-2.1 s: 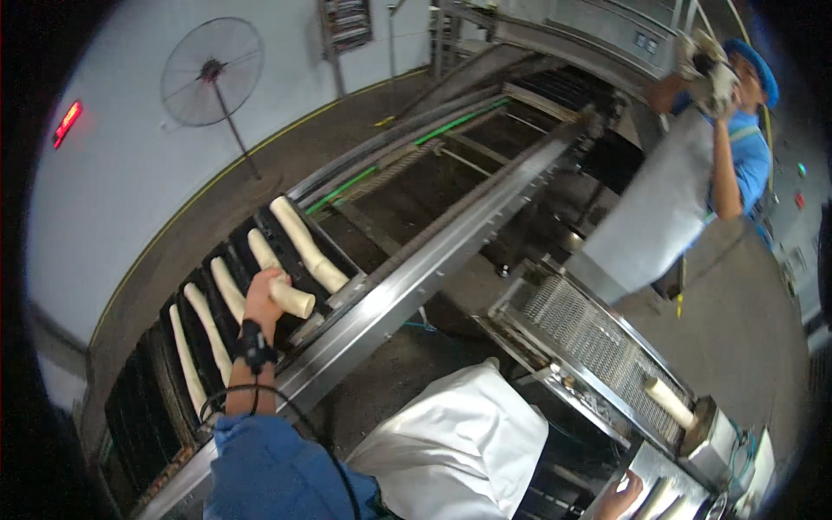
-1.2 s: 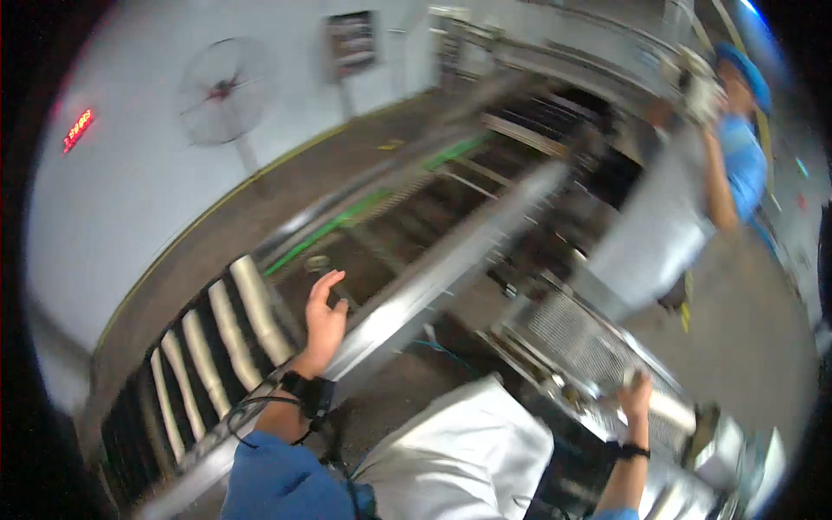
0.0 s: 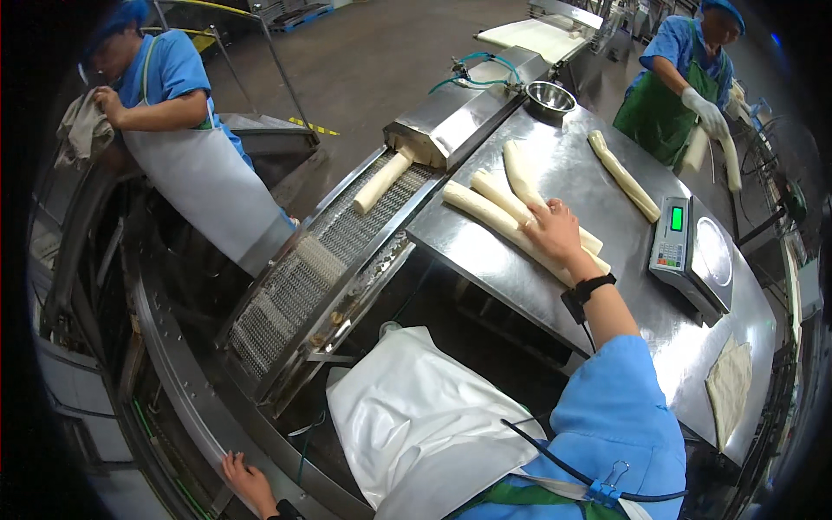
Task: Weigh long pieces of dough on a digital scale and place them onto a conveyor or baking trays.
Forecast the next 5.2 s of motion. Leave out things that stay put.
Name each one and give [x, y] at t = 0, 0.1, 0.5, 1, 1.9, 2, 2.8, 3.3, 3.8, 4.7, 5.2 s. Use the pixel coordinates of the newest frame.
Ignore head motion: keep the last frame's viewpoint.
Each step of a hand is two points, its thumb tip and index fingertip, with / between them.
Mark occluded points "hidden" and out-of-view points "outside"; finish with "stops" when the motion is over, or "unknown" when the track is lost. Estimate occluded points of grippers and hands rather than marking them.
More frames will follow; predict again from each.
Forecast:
long dough log: [504, 226] [504, 226] [504, 226] [504, 226] [504, 226] [504, 226] [504, 226] [504, 226] [504, 226] [504, 226] [487, 220]
long dough log: [533, 195] [532, 195] [566, 191] [549, 215] [589, 196] [589, 196] [570, 183] [551, 213] [525, 236] stops
long dough log: [725, 146] [725, 146] [725, 146] [725, 146] [577, 201] [577, 202] [522, 216] stops
long dough log: [383, 181] [383, 181] [383, 181] [383, 181] [329, 238] [333, 239] [290, 315] [276, 334] [273, 367] [124, 436] [158, 470]
left hand: [249, 471]/[242, 460] [249, 471]/[241, 460] [256, 478]/[246, 463] [261, 384]/[255, 369] [294, 305]/[276, 279] [298, 305]/[281, 279] [288, 354]/[267, 336] [272, 384]/[258, 367] [319, 389]/[303, 371] [123, 396]/[127, 386] [219, 426]/[215, 416]
right hand: [527, 229]/[535, 202] [536, 220]/[541, 200] [574, 199]/[583, 192] [515, 258]/[512, 209] [548, 283]/[566, 241] [552, 271]/[565, 235] [581, 212]/[588, 205] [567, 291]/[582, 247] [536, 283]/[562, 240] [523, 273]/[548, 238] [527, 279]/[535, 252]

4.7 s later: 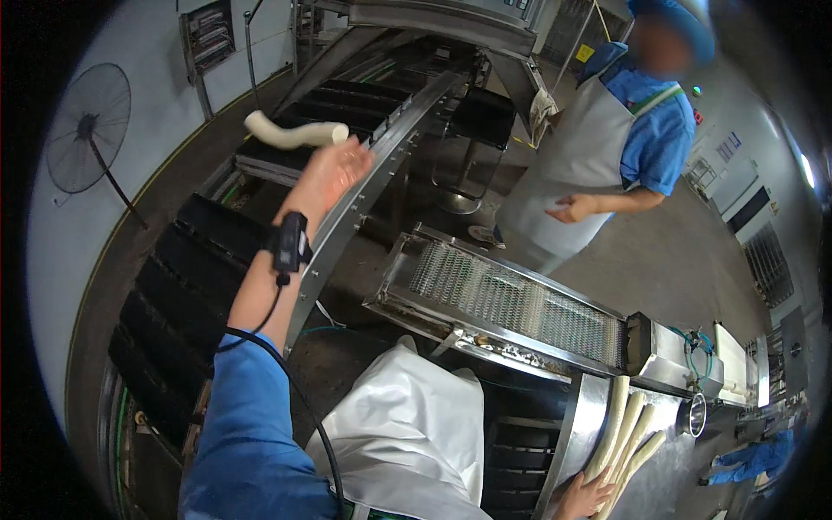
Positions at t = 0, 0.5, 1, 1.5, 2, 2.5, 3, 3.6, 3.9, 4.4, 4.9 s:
long dough log: [611, 426] [607, 427] [573, 297] [232, 212] stops
long dough log: [624, 435] [621, 438] [581, 323] [263, 187] stops
long dough log: [637, 464] [637, 464] [637, 464] [637, 464] [637, 464] [637, 464] [637, 464] [637, 464] [572, 262] [258, 221] [237, 241]
long dough log: [634, 445] [634, 445] [634, 445] [634, 445] [634, 445] [569, 282] [319, 141] [279, 195] [243, 217] [224, 226] [203, 249]
long dough log: [294, 135] [262, 180] [262, 180] [262, 180] [200, 263] [210, 233] [199, 226] stops
left hand: [353, 139]/[362, 142] [348, 258]/[352, 249] [311, 293]/[316, 279] [313, 295]/[317, 282] [200, 242]/[185, 248] [221, 247]/[211, 257] [271, 175]/[252, 175] [274, 186]/[272, 193] [238, 207]/[238, 211] [257, 234]/[233, 228] [244, 239]/[238, 238]
right hand: [580, 473]/[611, 475] [572, 477]/[592, 472] [634, 313]/[607, 296] [599, 314]/[592, 254] [585, 485]/[608, 467] [598, 313]/[568, 298] [546, 216]/[536, 191] [614, 417]/[627, 410] [600, 301]/[575, 292] [422, 248]/[387, 235] [477, 264]/[467, 257]

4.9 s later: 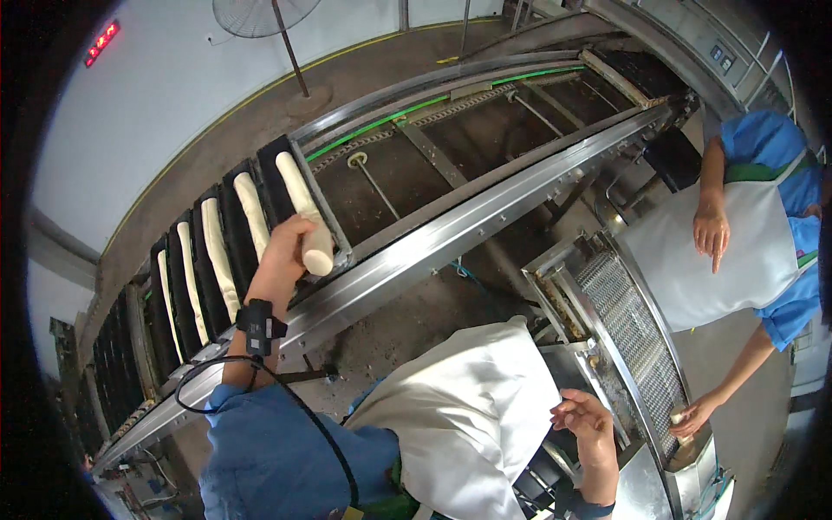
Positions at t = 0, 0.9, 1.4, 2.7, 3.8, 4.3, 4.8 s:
long dough log: [306, 212] [252, 246] hidden hidden hidden hidden hidden
long dough log: [254, 216] [223, 268] hidden hidden hidden hidden hidden
long dough log: hidden hidden hidden [681, 423] [637, 458] outside [603, 490]
left hand: [308, 221]/[309, 208] [212, 295]/[216, 287] [405, 215]/[409, 196] [487, 200]/[512, 188] [488, 194]/[506, 185] [487, 190]/[507, 183] [481, 196]/[496, 186]
right hand: [566, 416]/[565, 393] [535, 376]/[531, 351] [589, 441]/[591, 431] [608, 453]/[636, 458] [604, 494]/[612, 490] outside [590, 489]/[615, 473]

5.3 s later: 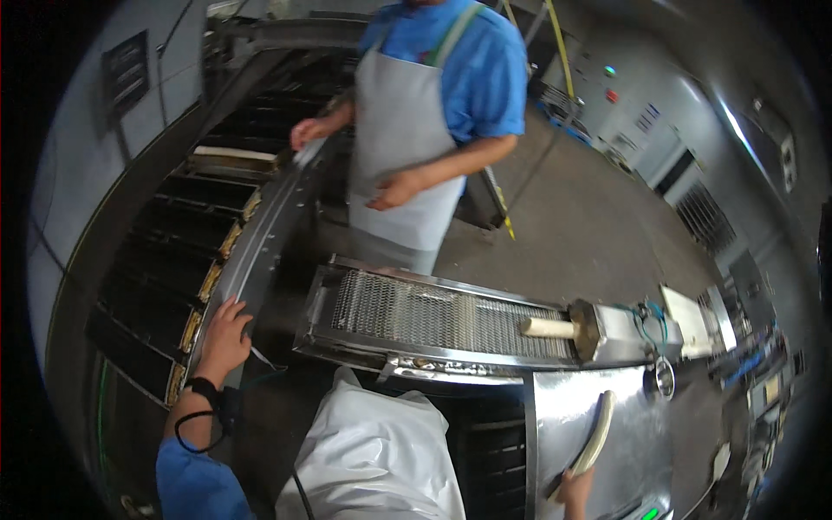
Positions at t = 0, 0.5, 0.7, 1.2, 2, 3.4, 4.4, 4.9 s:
long dough log: [594, 442] [581, 446] [580, 442] [563, 434] [118, 340] [118, 340] [118, 340] [106, 356]
long dough log: hidden hidden hidden hidden [524, 364] [517, 328] [137, 326] [137, 326]
left hand: [242, 336]/[247, 318] [242, 336]/[246, 319] [243, 337]/[248, 319] [244, 334]/[248, 317] [248, 336]/[253, 320] [235, 332]/[239, 313] [221, 318]/[224, 300] [117, 363]/[115, 375]
right hand: [570, 471]/[589, 464] [557, 469]/[577, 452] [549, 468]/[571, 449] [550, 448]/[557, 430] [444, 362]/[434, 313] [493, 337]/[490, 327] [461, 297]/[461, 267] [536, 302]/[546, 285]

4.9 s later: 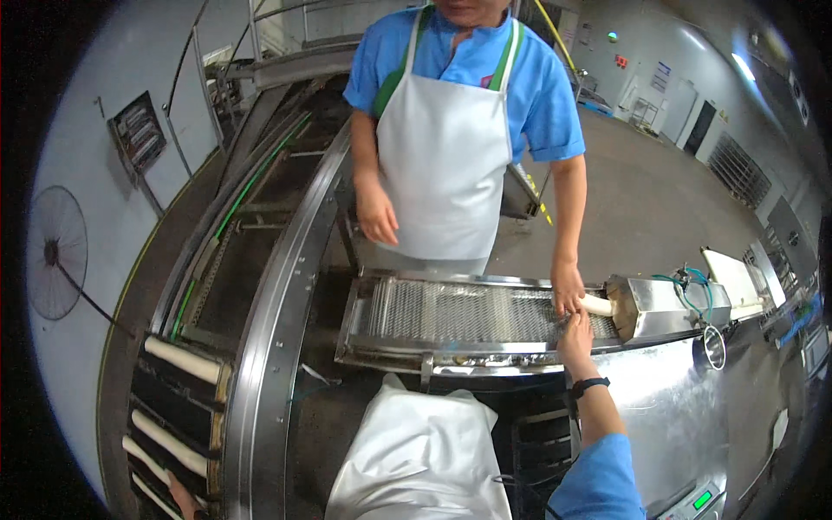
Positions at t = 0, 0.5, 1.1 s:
long dough log: [153, 465] [157, 466] [162, 394]
left hand: [165, 468]/[167, 474] [177, 460]/[173, 475] [185, 379]/[183, 366]
right hand: [564, 332]/[573, 310] [559, 342]/[570, 322] [566, 403]/[599, 367]

